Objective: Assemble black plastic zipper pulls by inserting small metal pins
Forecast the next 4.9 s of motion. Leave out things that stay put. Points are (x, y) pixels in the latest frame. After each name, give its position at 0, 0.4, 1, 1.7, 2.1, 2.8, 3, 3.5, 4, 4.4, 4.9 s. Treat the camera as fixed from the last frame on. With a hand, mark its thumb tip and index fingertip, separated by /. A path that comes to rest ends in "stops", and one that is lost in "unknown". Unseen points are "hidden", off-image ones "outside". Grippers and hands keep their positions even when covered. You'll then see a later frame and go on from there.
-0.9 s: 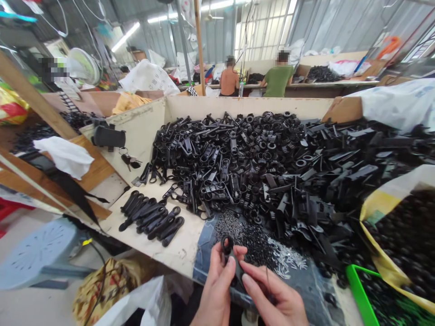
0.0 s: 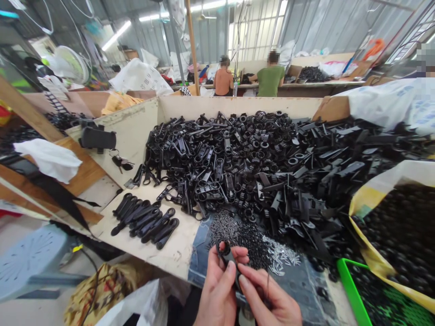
black plastic pull with ring end: (226, 260) (231, 261) (238, 268) (232, 270) (159, 224) (157, 219) hidden hidden hidden hidden hidden
black plastic pull with ring end: hidden hidden hidden hidden hidden (229, 189) (237, 241) (234, 289) (231, 275) (231, 276) (236, 277)
thin metal pick tool: (268, 286) (266, 284) hidden hidden (247, 233) (246, 183) (246, 189) (247, 203) (248, 216) (271, 232) hidden
flat black plastic clip plate: (233, 267) (234, 265) (241, 272) (233, 274) (159, 224) (157, 219) hidden hidden hidden hidden hidden
left hand: (232, 258)/(229, 248) (238, 260)/(237, 249) (246, 266)/(243, 251) (237, 272)/(224, 241) (161, 232)/(161, 220) (159, 220)/(158, 205) (197, 226)/(207, 228) (241, 267)/(242, 276) (233, 262)/(239, 254) (239, 255)/(241, 256) (240, 254)/(247, 255)
right hand: (241, 280)/(237, 269) (240, 274)/(238, 270) (243, 265)/(242, 262) (225, 263)/(229, 276) (233, 235)/(226, 231) (238, 190)/(235, 191) (254, 226)/(248, 227) (259, 245)/(250, 240) (252, 219)/(250, 215) (260, 233)/(258, 225) (252, 265)/(247, 248)

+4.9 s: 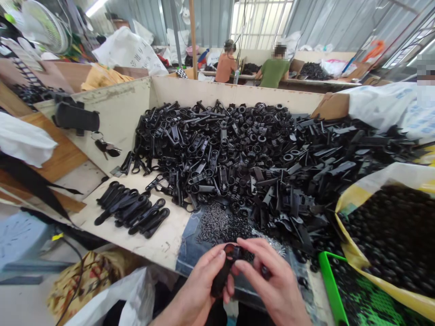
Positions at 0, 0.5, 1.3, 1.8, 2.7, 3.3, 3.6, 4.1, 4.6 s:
black plastic pull with ring end: (223, 269) (223, 271) (224, 306) (224, 292) (212, 286) (206, 288) (201, 261) (200, 254) (196, 269)
thin metal pick tool: hidden hidden hidden (250, 284) (236, 273) (248, 267) (254, 263) (242, 263) (226, 256)
small round black plastic insert: (237, 254) (231, 258) (223, 293) (227, 281) (217, 275) (212, 277) (208, 253) (205, 248) (203, 264)
left hand: (229, 248)/(235, 247) (226, 257)/(234, 256) (230, 292)/(239, 304) (225, 293)/(236, 276) (223, 295)/(213, 269) (216, 291)/(215, 277) (201, 258)/(205, 262) (207, 251)/(204, 262) (205, 265)/(207, 267)
right hand: (240, 258)/(236, 242) (235, 269)/(230, 252) (233, 301)/(225, 291) (233, 282)/(227, 266) (219, 278)/(212, 262) (220, 281)/(214, 261) (236, 259)/(233, 261) (228, 258)/(224, 264) (209, 259)/(209, 272)

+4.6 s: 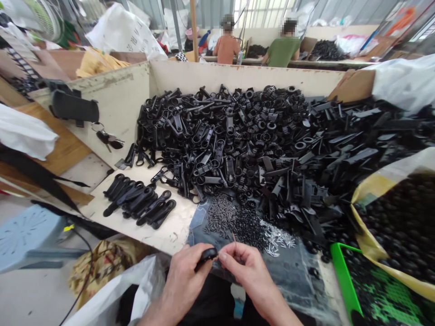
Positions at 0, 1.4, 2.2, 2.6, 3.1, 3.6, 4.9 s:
black plastic pull with ring end: (205, 259) (203, 254) (212, 253) (212, 254) (220, 254) (221, 256) (230, 269)
thin metal pick tool: (235, 246) (234, 249) (246, 250) (249, 248) (265, 264) (267, 269) (270, 256)
small round black plastic insert: (211, 254) (207, 248) (217, 246) (216, 247) (221, 244) (223, 247) (234, 255)
left hand: (214, 255)/(215, 256) (212, 249)/(208, 265) (225, 250)/(223, 263) (229, 251)/(223, 266) (238, 249)/(236, 264) (241, 250)/(239, 266) (247, 285)/(248, 266)
right hand: (218, 250)/(218, 262) (235, 242)/(231, 247) (232, 249)/(225, 255) (232, 251)/(227, 253) (244, 257)/(237, 254) (244, 261)/(240, 260) (253, 256)/(250, 258)

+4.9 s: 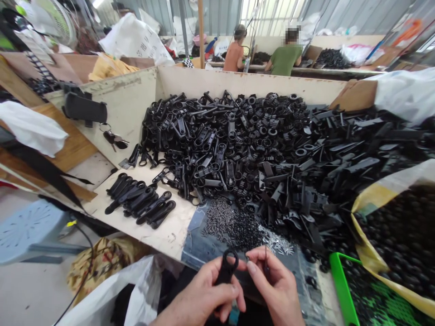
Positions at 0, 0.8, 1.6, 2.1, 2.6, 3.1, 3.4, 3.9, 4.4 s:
black plastic pull with ring end: (226, 273) (227, 268) (219, 260) (218, 257) (218, 257) (218, 258) (218, 258) (218, 260) (185, 232)
thin metal pick tool: (266, 262) (256, 280) (232, 276) (233, 263) (228, 264) (227, 264) (227, 265) (227, 268) hidden
small round black plastic insert: (230, 259) (233, 254) (226, 251) (224, 250) (224, 250) (224, 250) (223, 251) (223, 252) (191, 223)
left hand: (242, 289)/(244, 270) (233, 284)/(240, 265) (228, 258)/(230, 265) (225, 256)/(229, 253) (225, 256)/(230, 254) (224, 255)/(229, 257) (224, 256)/(228, 257) (222, 258)/(226, 255) (201, 234)/(194, 225)
right hand: (249, 261)/(246, 262) (240, 267)/(235, 269) (238, 270)/(224, 263) (242, 277)/(227, 259) (240, 279)/(221, 266) (238, 277)/(221, 266) (239, 278)/(222, 266) (235, 277)/(221, 267) (261, 273)/(246, 264)

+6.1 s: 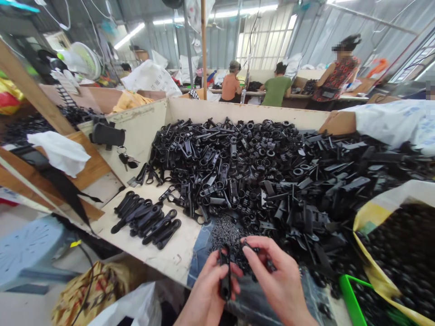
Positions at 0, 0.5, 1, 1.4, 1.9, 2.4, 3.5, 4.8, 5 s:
black plastic pull with ring end: (225, 272) (219, 260) (229, 257) (228, 260) (236, 285) (238, 271) (201, 250) hidden hidden
black plastic pull with ring end: hidden hidden hidden hidden hidden hidden hidden (216, 210) (216, 245)
small round black plastic insert: (225, 252) (218, 241) (225, 242) (225, 244) (239, 270) (246, 265) (208, 238) hidden hidden
flat black plastic clip plate: (257, 254) (247, 259) (237, 265) (233, 263) (236, 289) (236, 274) (200, 253) hidden hidden
left hand: (230, 263)/(230, 252) (222, 248)/(221, 241) (229, 254)/(232, 246) (234, 257)/(235, 252) (241, 301)/(229, 252) (230, 282)/(233, 274) (193, 268)/(186, 246) (213, 226)/(208, 215) (220, 232)/(220, 228)

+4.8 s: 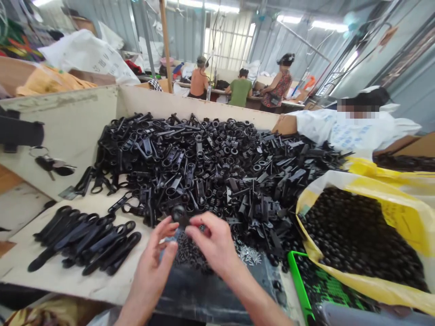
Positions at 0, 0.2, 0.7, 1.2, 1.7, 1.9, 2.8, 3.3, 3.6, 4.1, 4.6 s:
black plastic pull with ring end: (181, 217) (180, 256) (181, 287) outside outside outside outside outside outside (188, 325) (189, 320)
small round black plastic insert: hidden hidden hidden outside outside outside outside outside outside (192, 310) (193, 305)
left hand: (176, 237)/(173, 223) (183, 242)/(186, 235) (185, 263)/(195, 258) outside outside outside outside outside outside/(215, 318) outside/(201, 316) outside/(192, 309)
right hand: (185, 227)/(184, 228) (205, 244)/(201, 249) (219, 221)/(216, 211) outside/(217, 325) outside outside outside outside outside (198, 307)/(189, 293) (193, 304)/(187, 293)

